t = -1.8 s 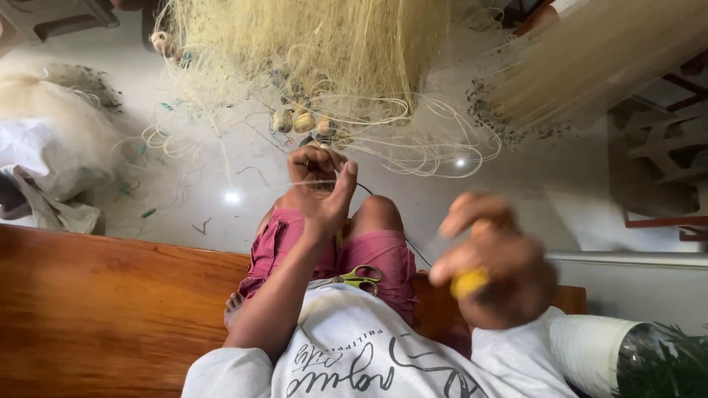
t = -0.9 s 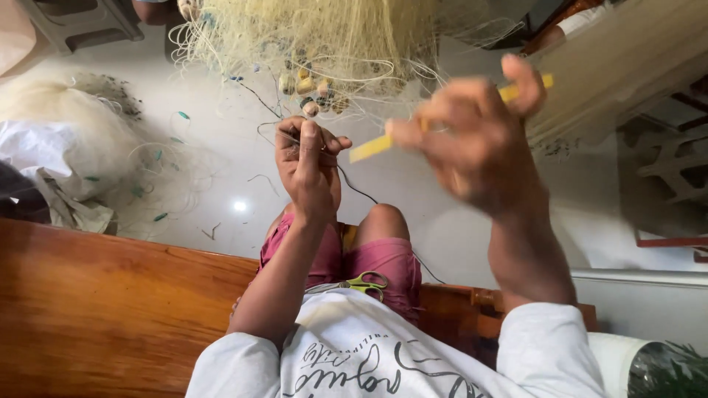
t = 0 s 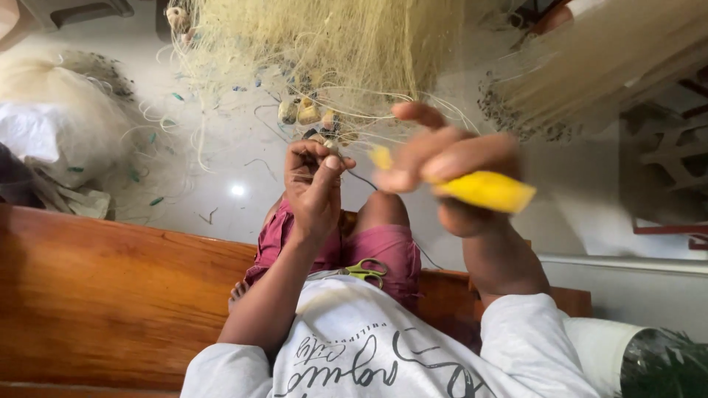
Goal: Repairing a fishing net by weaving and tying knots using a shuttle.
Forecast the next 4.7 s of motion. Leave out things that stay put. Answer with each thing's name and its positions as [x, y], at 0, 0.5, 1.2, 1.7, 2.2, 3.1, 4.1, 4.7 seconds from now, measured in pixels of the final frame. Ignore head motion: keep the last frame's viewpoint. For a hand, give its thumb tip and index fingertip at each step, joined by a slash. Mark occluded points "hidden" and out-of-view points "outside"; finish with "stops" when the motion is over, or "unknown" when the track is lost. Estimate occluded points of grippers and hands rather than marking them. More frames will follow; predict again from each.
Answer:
yellow netting shuttle: [470, 188] [387, 190] [402, 98] [413, 149] [369, 191] [341, 144] [436, 234] [441, 146]
pale yellow fishing net with float line: [319, 57] [317, 74] [312, 50] [312, 45] [320, 49] [326, 51] stops
left hand: [331, 158]/[318, 151] [336, 171]/[323, 168] [341, 157]/[328, 154] [346, 132]/[348, 123] [341, 139]/[333, 141] [342, 138]/[347, 144] [363, 129]/[341, 140] [331, 131]/[332, 143]
right hand: [429, 204]/[418, 182] [373, 203]/[371, 205] [368, 104]/[352, 97] [382, 159]/[370, 148] [383, 195]/[371, 169] [363, 150]/[359, 132] [437, 250]/[421, 256] [417, 155]/[413, 141]

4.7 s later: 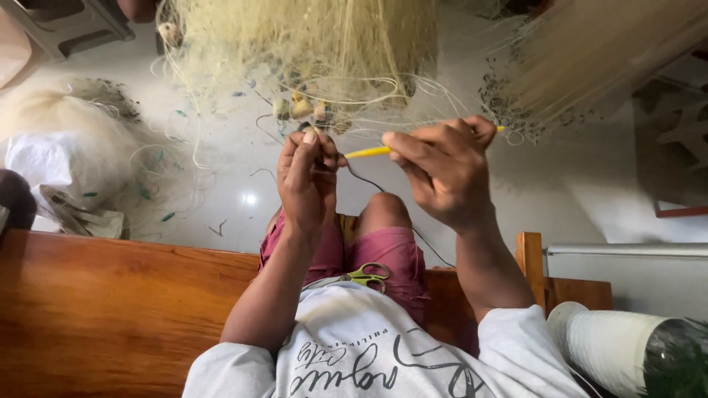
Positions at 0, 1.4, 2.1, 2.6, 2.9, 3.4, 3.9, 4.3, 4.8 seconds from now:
yellow netting shuttle: [415, 143] [449, 251] [398, 190] [336, 169] [330, 158] [338, 165] [351, 180] stops
green-handled scissors: [355, 276] [355, 276] [355, 276] [355, 276] [355, 276] [367, 275] [444, 164] [430, 144] [424, 144]
pale yellow fishing net with float line: [301, 55] [326, 50] [309, 48] [295, 37] [288, 33] [297, 43] [302, 52] [301, 50] [304, 46]
left hand: [310, 135]/[312, 147] [379, 146]/[358, 155] [367, 212]/[359, 154] [308, 138]/[327, 140] [294, 131]/[313, 134] [312, 139]/[327, 149] [324, 154]/[340, 163] [327, 153]/[343, 162] [328, 152]/[345, 161]
right hand: [392, 154]/[387, 140] [444, 263]/[437, 251] [410, 206]/[410, 190] [407, 234]/[430, 209] [379, 278]/[373, 266] [386, 282]/[371, 267] [463, 175]/[459, 149] [459, 146]/[444, 124] [454, 143]/[433, 121]

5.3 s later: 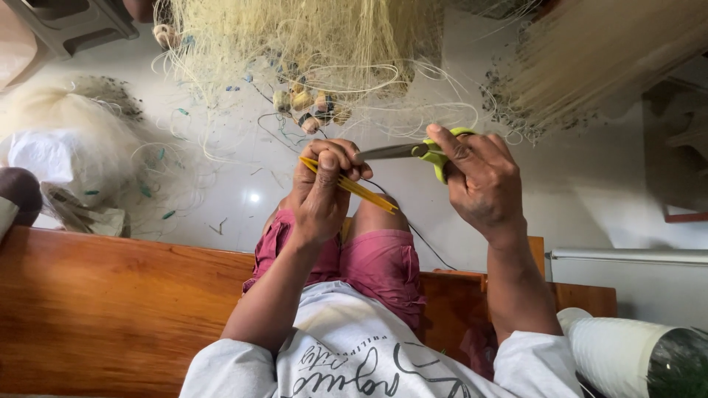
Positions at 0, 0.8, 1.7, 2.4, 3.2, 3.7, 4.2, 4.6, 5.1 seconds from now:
yellow netting shuttle: [350, 186] [352, 177] [447, 169] [457, 150] [437, 218] [557, 233] [457, 195] [580, 228] [578, 212]
green-handled scissors: [421, 150] [363, 297] stops
pale yellow fishing net with float line: [301, 51] [302, 48] [307, 51] [296, 62] [299, 41] [305, 29] [302, 24] [308, 24] [319, 25]
left hand: [324, 154]/[341, 165] [323, 141]/[340, 137] [288, 162]/[300, 162] [415, 233]/[383, 197] [347, 202]/[312, 194] [347, 203]/[321, 200] [424, 211]/[446, 202] [388, 149]/[408, 141] [327, 176]/[337, 162]
right hand: [452, 151]/[434, 128] [388, 266]/[384, 260] [446, 191]/[444, 168] [447, 171]/[454, 145] [430, 226]/[438, 220] [545, 228]/[512, 222] [470, 206]/[417, 191] [560, 205]/[549, 186] [567, 189]/[563, 179]

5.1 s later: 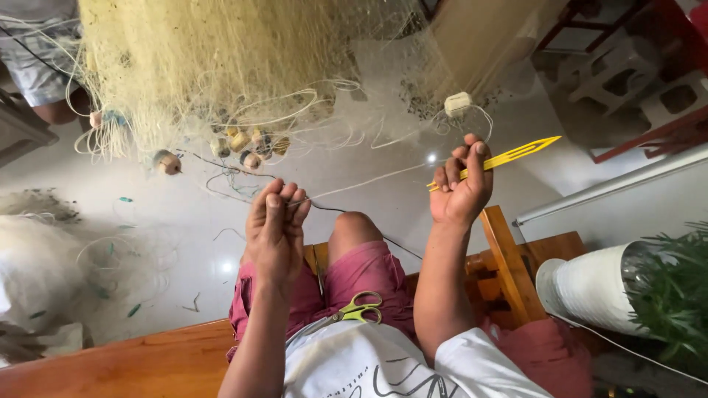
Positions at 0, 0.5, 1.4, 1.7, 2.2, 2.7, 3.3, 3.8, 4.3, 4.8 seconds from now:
yellow netting shuttle: [494, 161] [495, 170] [476, 175] [501, 148] [478, 133] [387, 210] [453, 182] [439, 177] [414, 175] [391, 178]
pale yellow fishing net with float line: [219, 69] [231, 86] [233, 72] [224, 73] [225, 86] [252, 93] [258, 93] [256, 87] stops
left hand: [271, 201]/[277, 185] [253, 224]/[258, 211] [406, 191]/[413, 175] [355, 150]/[357, 119] [335, 180]/[318, 179] [364, 198]/[344, 204] [293, 172]/[317, 160] [294, 192]/[313, 181] [296, 177]/[302, 163] [277, 186]/[293, 182]
right hand: [478, 145]/[472, 138] [479, 156]/[477, 150] [443, 185]/[425, 161] [473, 152]/[463, 137] [463, 129]/[452, 121] [371, 228]/[360, 216] [430, 173]/[421, 168] [419, 169]/[410, 166] [392, 169]/[384, 168] [371, 174]/[363, 174]

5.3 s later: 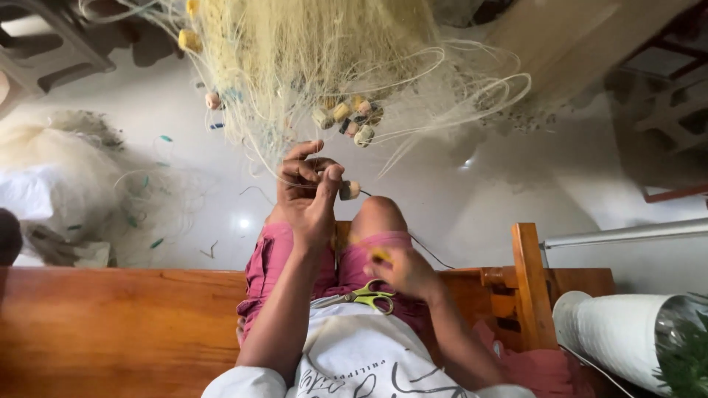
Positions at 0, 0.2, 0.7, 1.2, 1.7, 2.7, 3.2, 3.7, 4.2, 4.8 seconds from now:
yellow netting shuttle: [379, 255] [376, 279] [363, 282] [436, 202] [406, 152] [429, 153] [368, 294] [390, 218] [438, 135] [634, 155]
green-handled scissors: [362, 295] [362, 295] [362, 290] [422, 194] [396, 146] [410, 141] [366, 296] stops
pale yellow fishing net with float line: [315, 64] [309, 70] [287, 77] [292, 80] [294, 73] [293, 70] [287, 67] [287, 46] [307, 36] [308, 51]
left hand: [337, 166]/[315, 179] [322, 158]/[304, 177] [331, 155]/[305, 169] [329, 160]/[301, 170] [332, 164]/[301, 172] [324, 163]/[297, 171] [286, 155]/[289, 158] [304, 157]/[296, 162] [432, 194]/[402, 177] [395, 178]/[364, 179]
right hand: [364, 266]/[368, 269] [381, 298]/[377, 284] [382, 297]/[367, 275] [424, 202]/[433, 171] [431, 144]/[415, 122] [431, 149]/[426, 125] [386, 304]/[370, 284] [400, 242]/[394, 216] [434, 156]/[427, 138] [659, 166]/[655, 141]

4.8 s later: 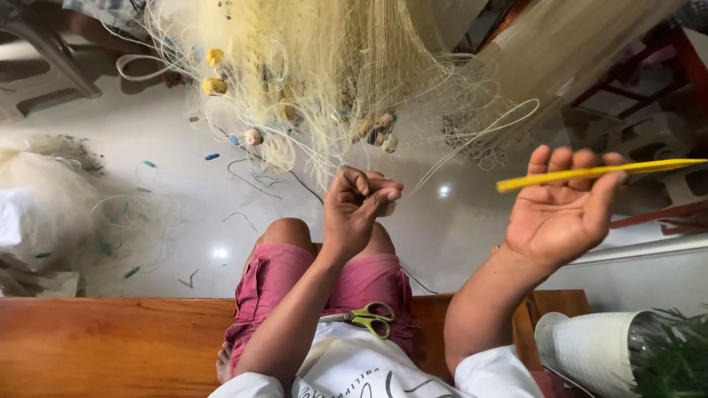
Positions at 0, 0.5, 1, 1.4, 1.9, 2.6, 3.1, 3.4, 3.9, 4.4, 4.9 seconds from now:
yellow netting shuttle: [597, 171] [621, 200] [636, 208] [623, 197] [626, 208] [503, 178] [377, 165] [392, 158] [374, 153] [379, 151] [371, 152]
pale yellow fishing net with float line: [315, 77] [308, 77] [302, 80] [302, 90] [301, 100] [300, 96] [301, 93] [305, 89] [304, 93] [295, 99] [282, 101]
left hand: [392, 192]/[363, 194] [382, 183]/[355, 185] [375, 181]/[349, 185] [368, 190]/[342, 194] [355, 196]/[329, 202] [355, 186]/[322, 192] [328, 177]/[308, 184] [312, 176]/[309, 184] [320, 175]/[308, 186] [324, 184]/[306, 197] [325, 185]/[303, 197]
right hand: [618, 180]/[613, 159] [659, 205]/[639, 183] [680, 215]/[651, 192] [658, 197]/[633, 184] [668, 206]/[643, 197] [471, 184]/[481, 164] [353, 174]/[354, 170] [364, 170]/[363, 166] [347, 169]/[345, 169] [343, 178]/[340, 174] [340, 181]/[335, 178]

